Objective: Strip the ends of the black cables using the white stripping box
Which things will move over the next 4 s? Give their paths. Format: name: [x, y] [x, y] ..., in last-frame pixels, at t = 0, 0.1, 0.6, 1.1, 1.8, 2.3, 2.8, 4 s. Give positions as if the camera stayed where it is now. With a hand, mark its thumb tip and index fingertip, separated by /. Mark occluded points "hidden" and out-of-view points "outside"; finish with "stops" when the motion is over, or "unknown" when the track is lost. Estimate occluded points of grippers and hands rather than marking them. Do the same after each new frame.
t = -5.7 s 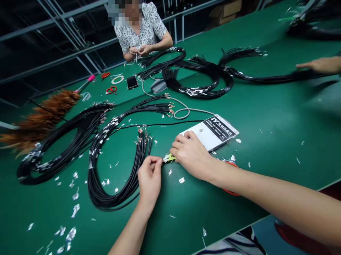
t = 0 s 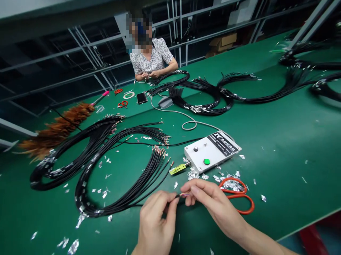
single black cable: [152, 205] [153, 205] [154, 210] [153, 214] [151, 209] [151, 209] [158, 210] [141, 193]
left hand: [175, 199]/[180, 203] [175, 199]/[180, 202] [174, 200]/[177, 206] [174, 201]/[176, 207] [171, 198]/[168, 204] [173, 196]/[167, 203] [178, 192]/[178, 191] [163, 170]/[161, 175]
right hand: [188, 186]/[181, 192] [187, 190]/[182, 194] [182, 194]/[183, 199] [175, 193]/[177, 196] [171, 190]/[171, 192] [175, 189]/[176, 193] [172, 193]/[174, 197] [184, 165]/[186, 169]

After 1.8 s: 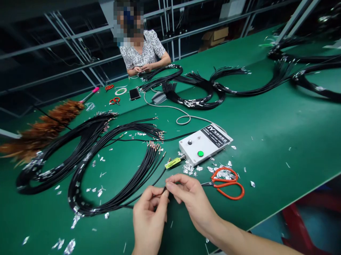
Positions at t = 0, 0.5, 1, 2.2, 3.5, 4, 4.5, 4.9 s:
single black cable: [145, 202] [145, 202] [152, 201] [136, 188] [149, 189] [137, 195] [150, 215] [133, 214]
single black cable: hidden hidden hidden hidden hidden hidden [147, 183] [147, 200]
left hand: [167, 191]/[164, 197] [169, 188]/[163, 196] [173, 185]/[173, 184] [158, 165]/[156, 170] [165, 165]/[165, 170] [159, 168]/[159, 174] [169, 198]/[172, 205] [168, 184]/[170, 187]
right hand: [166, 183]/[167, 185] [170, 182]/[171, 185] [167, 186]/[170, 190] [179, 158]/[181, 163] [197, 153]/[191, 152] [212, 163]/[207, 169] [194, 193]/[186, 196] [191, 185]/[184, 185]

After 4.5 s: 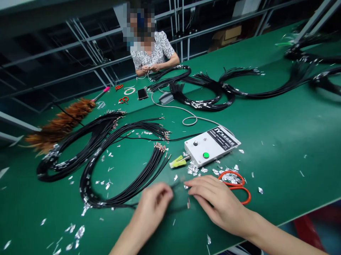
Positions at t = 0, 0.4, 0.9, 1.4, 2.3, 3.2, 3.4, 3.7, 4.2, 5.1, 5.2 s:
single black cable: [155, 210] [139, 207] [139, 207] [135, 219] [141, 209] stops
single black cable: [152, 181] [151, 197] [152, 204] stops
left hand: [173, 197]/[175, 204] [172, 183]/[174, 186] [170, 191]/[172, 193] [179, 184]/[179, 187] [175, 184]/[176, 190] [175, 185]/[175, 191] [176, 184]/[174, 180] [173, 182]/[172, 183] [169, 184]/[170, 190] [178, 184]/[176, 182] [176, 183]/[174, 181]
right hand: [197, 194]/[189, 196] [195, 186]/[188, 185] [192, 209]/[174, 211] outside [187, 189]/[175, 187] [173, 184]/[176, 190] [174, 184]/[176, 188] [178, 185]/[178, 190] [170, 183]/[173, 186] stops

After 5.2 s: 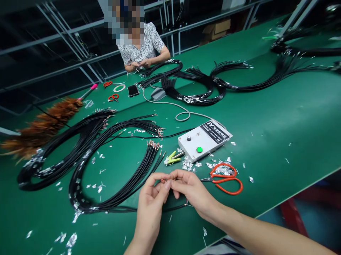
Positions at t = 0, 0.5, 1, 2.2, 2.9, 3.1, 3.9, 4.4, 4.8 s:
single black cable: [145, 202] [142, 202] [142, 202] [148, 200] [142, 193] [142, 193] [143, 189] [140, 197] [139, 223]
left hand: [171, 180]/[169, 178] [165, 182]/[159, 180] [165, 183]/[161, 177] [171, 178]/[169, 185] [164, 164]/[162, 168] [165, 162]/[162, 167] [164, 162]/[163, 167] [160, 172]/[160, 175] [163, 221]/[171, 223]
right hand: [165, 181]/[167, 183] [165, 180]/[166, 178] [163, 181]/[162, 185] [175, 178]/[172, 176] [173, 155]/[176, 159] [173, 155]/[176, 159] [215, 156]/[209, 160] [210, 162]/[204, 165] [196, 186]/[187, 189]

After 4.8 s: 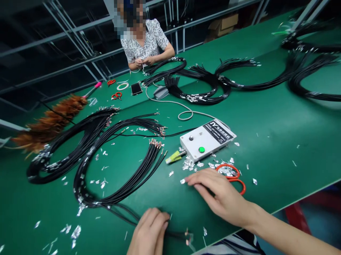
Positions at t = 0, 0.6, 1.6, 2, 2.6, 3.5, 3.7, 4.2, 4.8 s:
single black cable: [131, 222] [148, 223] [155, 212] stops
single black cable: [140, 219] [148, 220] [158, 207] stops
single black cable: hidden [136, 188] [147, 198] [147, 199] [149, 198] [143, 191] [144, 191] [145, 190] [144, 188]
left hand: [164, 218]/[172, 221] [154, 168]/[156, 172] [172, 183]/[172, 189] [173, 183]/[171, 189] [168, 177]/[169, 180] [163, 165]/[162, 170] [164, 163]/[163, 167] stops
right hand: [197, 186]/[188, 188] [183, 223]/[173, 232] [174, 180]/[175, 181] [172, 182]/[171, 182] [173, 178]/[174, 183] [176, 155]/[177, 157] [176, 153]/[178, 158] [176, 154]/[177, 158] [214, 157]/[206, 162]

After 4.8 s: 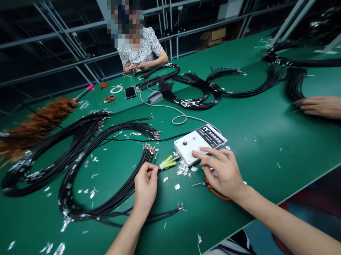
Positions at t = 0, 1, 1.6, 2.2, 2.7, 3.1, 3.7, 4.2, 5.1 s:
single black cable: [148, 222] [139, 248] [127, 229] stops
single black cable: [151, 216] [140, 244] [128, 224] stops
single black cable: [137, 197] [141, 241] [128, 220] stops
single black cable: hidden [131, 195] [132, 210] [133, 210] [138, 210] [142, 209] [141, 208] [136, 202] [138, 199]
left hand: [160, 168]/[157, 172] [154, 166]/[156, 170] [157, 191]/[160, 196] [157, 191]/[155, 196] [166, 188]/[167, 184] [164, 192]/[169, 199] [164, 184]/[163, 194] [160, 170]/[156, 178] [162, 166]/[158, 172]
right hand: [208, 163]/[200, 168] [177, 246]/outside [158, 186]/[160, 184] [152, 192]/[156, 183] [157, 190]/[163, 189] [168, 185]/[168, 192] [167, 182]/[171, 189] [173, 162]/[171, 161] [169, 158]/[172, 163]

